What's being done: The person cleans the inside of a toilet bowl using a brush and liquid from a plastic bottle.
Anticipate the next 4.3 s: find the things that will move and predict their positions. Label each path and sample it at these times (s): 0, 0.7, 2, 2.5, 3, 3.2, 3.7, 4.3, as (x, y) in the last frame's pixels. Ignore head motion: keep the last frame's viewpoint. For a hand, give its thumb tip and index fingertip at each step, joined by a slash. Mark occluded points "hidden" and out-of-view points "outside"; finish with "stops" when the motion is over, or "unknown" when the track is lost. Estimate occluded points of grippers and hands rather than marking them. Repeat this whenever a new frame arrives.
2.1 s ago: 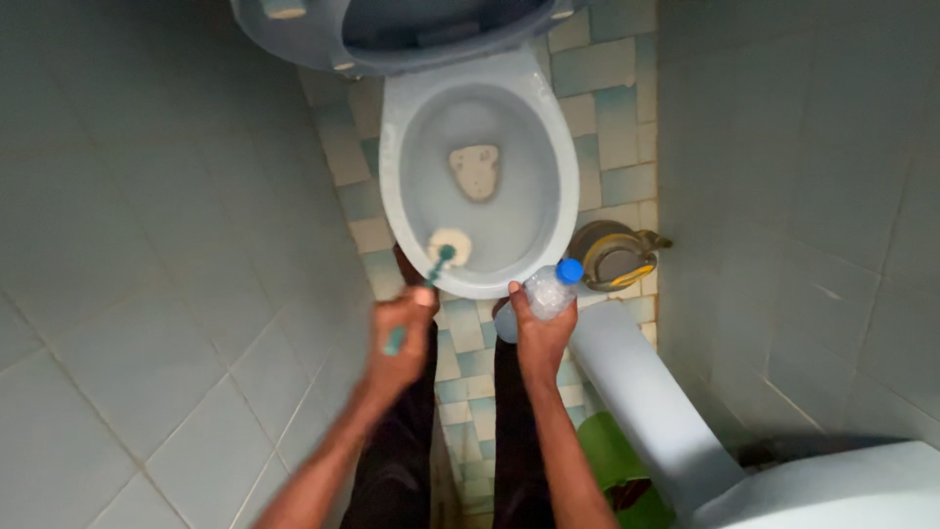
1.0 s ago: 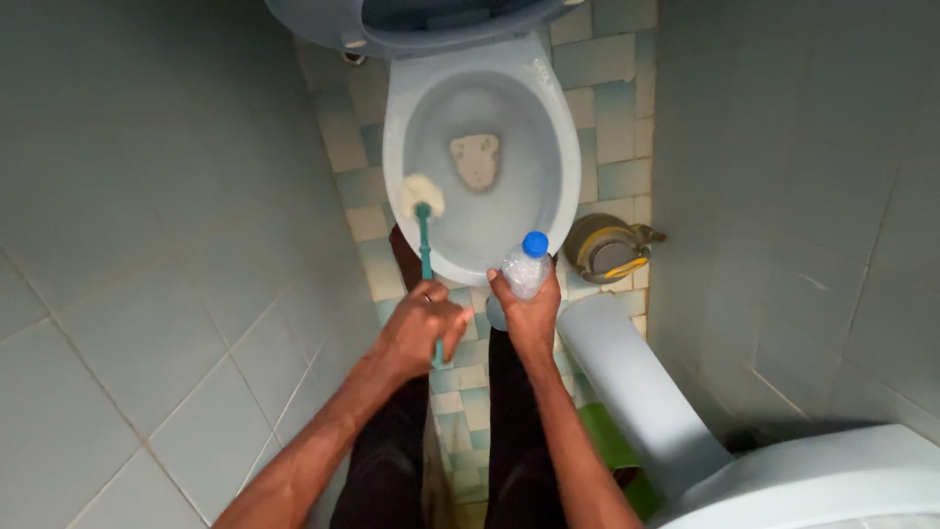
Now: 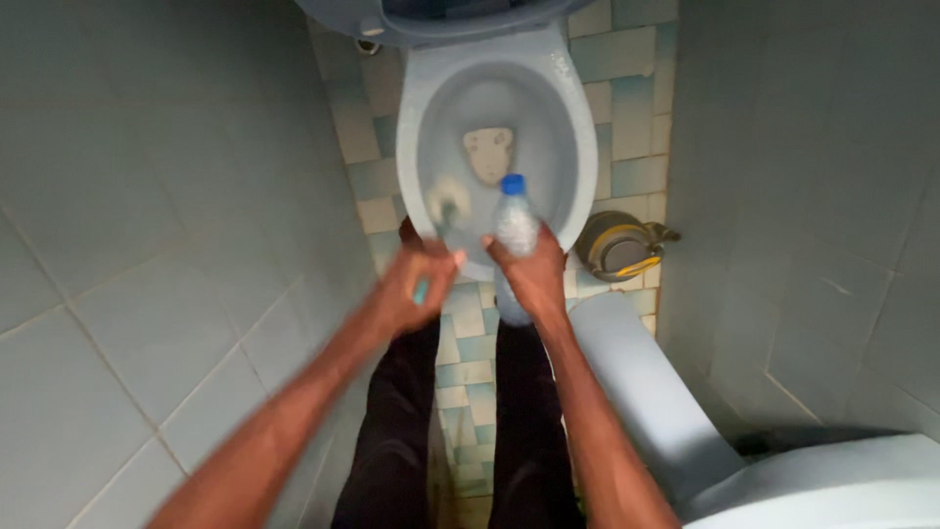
toilet brush with teal handle: (441, 232) (437, 196) (462, 256) (475, 239) (470, 241) (491, 256) (479, 239) (459, 218)
clear plastic bottle with blue cap: (514, 250) (497, 264) (534, 247) (526, 260) (536, 279) (542, 275) (531, 275) (524, 248)
left hand: (469, 256)/(444, 277) (480, 259)/(468, 260) (480, 298)/(469, 303) (449, 215)/(453, 248) (450, 247)/(463, 272) (502, 280)/(505, 281) (461, 234)/(455, 259) (489, 233)/(483, 250)
right hand: (486, 238)/(507, 220) (474, 241)/(491, 241) (505, 241)/(527, 219) (499, 254)/(522, 231) (515, 268)/(528, 259) (520, 269)/(528, 257) (511, 263)/(524, 254) (500, 239)/(517, 224)

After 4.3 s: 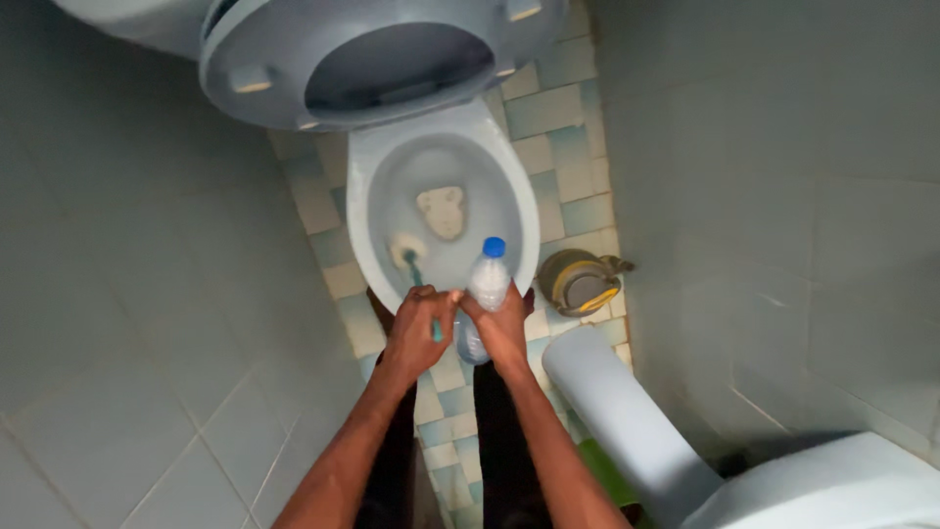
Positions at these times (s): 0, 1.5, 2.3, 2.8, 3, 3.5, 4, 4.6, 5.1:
toilet brush with teal handle: (419, 279) (449, 265) (439, 240) (436, 228) (439, 266) (439, 235) (448, 248) (453, 251) (457, 250)
clear plastic bottle with blue cap: (483, 300) (530, 287) (515, 278) (505, 290) (512, 316) (522, 287) (527, 286) stops
left hand: (448, 291)/(446, 306) (450, 298)/(452, 296) (432, 275)/(426, 264) (431, 253)/(424, 253) (420, 300)/(419, 283) (431, 270)/(426, 265) (448, 282)/(441, 272) (446, 298)/(440, 279) (456, 290)/(449, 271)
right hand: (460, 294)/(475, 278) (509, 291)/(517, 258) (499, 287)/(510, 261) (488, 300)/(508, 266) (490, 316)/(501, 289) (498, 292)/(510, 275) (503, 283)/(516, 274) stops

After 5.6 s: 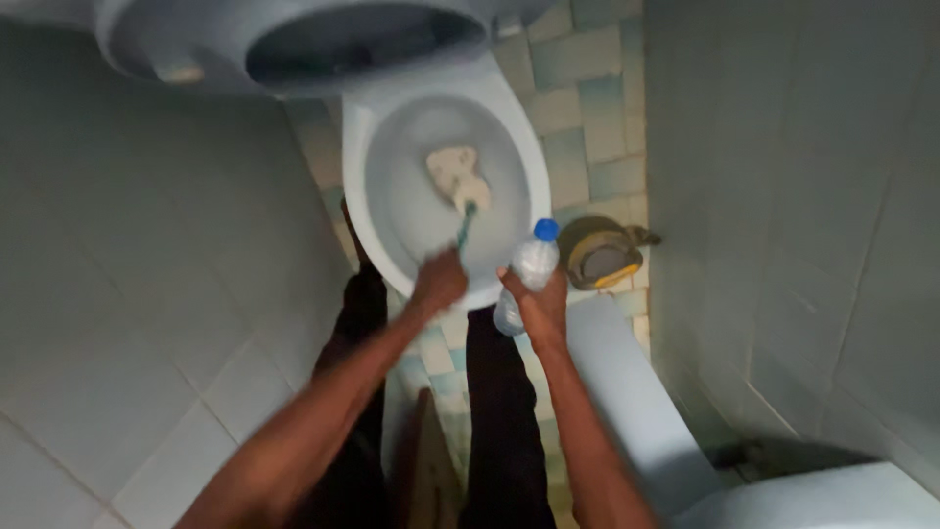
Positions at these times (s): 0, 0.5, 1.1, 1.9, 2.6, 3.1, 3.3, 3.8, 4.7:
toilet brush with teal handle: (464, 229) (463, 226) (493, 249) (481, 182) (388, 183) (436, 160) (480, 181) (471, 176) (457, 171)
clear plastic bottle with blue cap: (526, 276) (533, 259) (534, 259) (521, 285) (513, 290) (515, 277) (525, 272) (520, 263) (513, 248)
left hand: (459, 268)/(459, 261) (464, 269)/(461, 267) (478, 283)/(478, 272) (482, 214)/(483, 213) (396, 216)/(400, 213) (439, 198)/(439, 188) (475, 213)/(471, 205) (459, 217)/(460, 210) (474, 185)/(446, 166)
right hand: (501, 270)/(518, 259) (508, 253)/(525, 241) (510, 255)/(524, 243) (499, 259)/(513, 266) (483, 274)/(504, 264) (488, 267)/(506, 251) (499, 266)/(515, 254) (498, 255)/(515, 242) (488, 242)/(506, 228)

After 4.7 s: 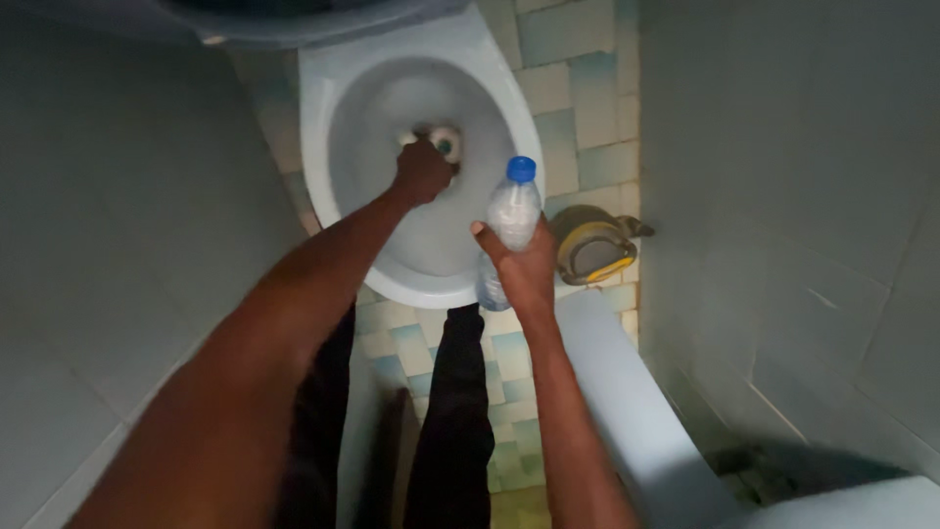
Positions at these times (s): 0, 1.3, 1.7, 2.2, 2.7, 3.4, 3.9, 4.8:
toilet brush with teal handle: (441, 150) (446, 234) (376, 173) (405, 228) (369, 125) (374, 141) (374, 161) (406, 258)
clear plastic bottle with blue cap: (507, 234) (526, 228) (503, 245) (479, 228) (471, 215) (514, 185) (495, 197) (490, 215)
left hand: (460, 165)/(429, 145) (421, 234)/(413, 230) (357, 213)/(350, 214) (382, 237)/(377, 236) (345, 182)/(345, 144) (373, 190)/(368, 164) (373, 195)/(382, 191) (416, 273)/(412, 258)
right hand: (478, 227)/(498, 211) (494, 224)/(514, 212) (462, 246)/(480, 215) (447, 230)/(469, 196) (435, 214)/(456, 188) (476, 187)/(501, 169) (458, 198)/(477, 181) (452, 214)/(474, 183)

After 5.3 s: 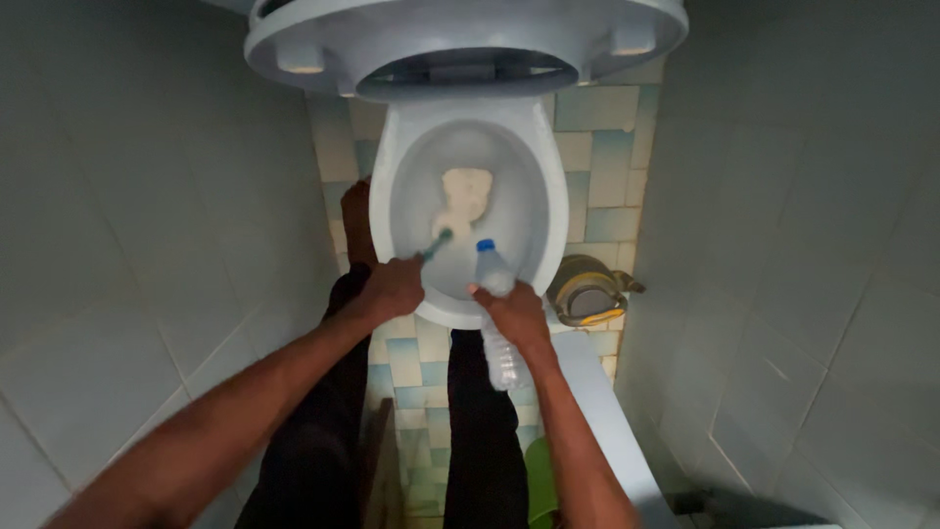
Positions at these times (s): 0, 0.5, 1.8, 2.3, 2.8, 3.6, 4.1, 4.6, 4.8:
toilet brush with teal handle: (435, 247) (446, 193) (454, 241) (453, 233) (453, 231) (455, 215) (453, 206) (454, 197) (458, 192)
clear plastic bottle with blue cap: (499, 313) (494, 310) (519, 282) (519, 269) (506, 266) (524, 268) (503, 246) (509, 255) (512, 260)
left hand: (417, 276)/(417, 261) (435, 235)/(430, 232) (442, 282)/(436, 278) (442, 275)/(434, 266) (441, 275)/(435, 263) (451, 252)/(443, 246) (454, 236)/(449, 229) (459, 215)/(446, 210) (458, 204)/(446, 203)
right hand: (471, 285)/(489, 289) (463, 288)/(494, 292) (498, 260)/(517, 247) (492, 256)/(512, 238) (477, 263)/(520, 236) (498, 253)/(522, 239) (478, 234)/(490, 232) (491, 239)/(509, 233) (493, 240)/(509, 236)

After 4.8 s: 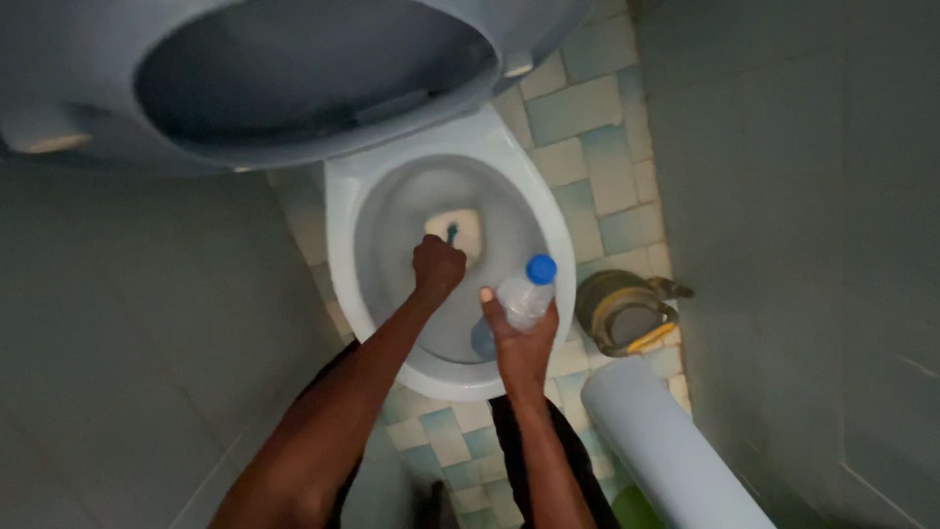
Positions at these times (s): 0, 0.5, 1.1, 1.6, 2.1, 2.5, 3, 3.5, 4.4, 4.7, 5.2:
toilet brush with teal handle: (451, 237) (457, 258) (458, 252) (452, 243) (457, 241) (460, 240) (461, 242) (447, 244) (435, 246) (428, 249) (442, 273)
clear plastic bottle with blue cap: (514, 307) (517, 295) (521, 291) (517, 284) (515, 283) (516, 289) (521, 284) (514, 283) (495, 274) (504, 287) (506, 286)
left hand: (454, 250)/(441, 251) (456, 294)/(451, 292) (460, 279)/(447, 281) (447, 275)/(438, 286) (462, 276)/(446, 278) (471, 273)/(452, 273) (470, 283)/(454, 282) (443, 279)/(434, 284) (436, 279)/(438, 286) (416, 279)/(423, 289) (427, 318)/(424, 299)
right hand: (484, 290)/(504, 279) (490, 280)/(510, 273) (490, 274)/(514, 263) (490, 270)/(513, 257) (491, 277)/(508, 264) (491, 281)/(510, 265) (494, 279)/(513, 265) (486, 277)/(509, 257) (467, 279)/(484, 258) (479, 282)/(497, 268) (481, 285)/(498, 271)

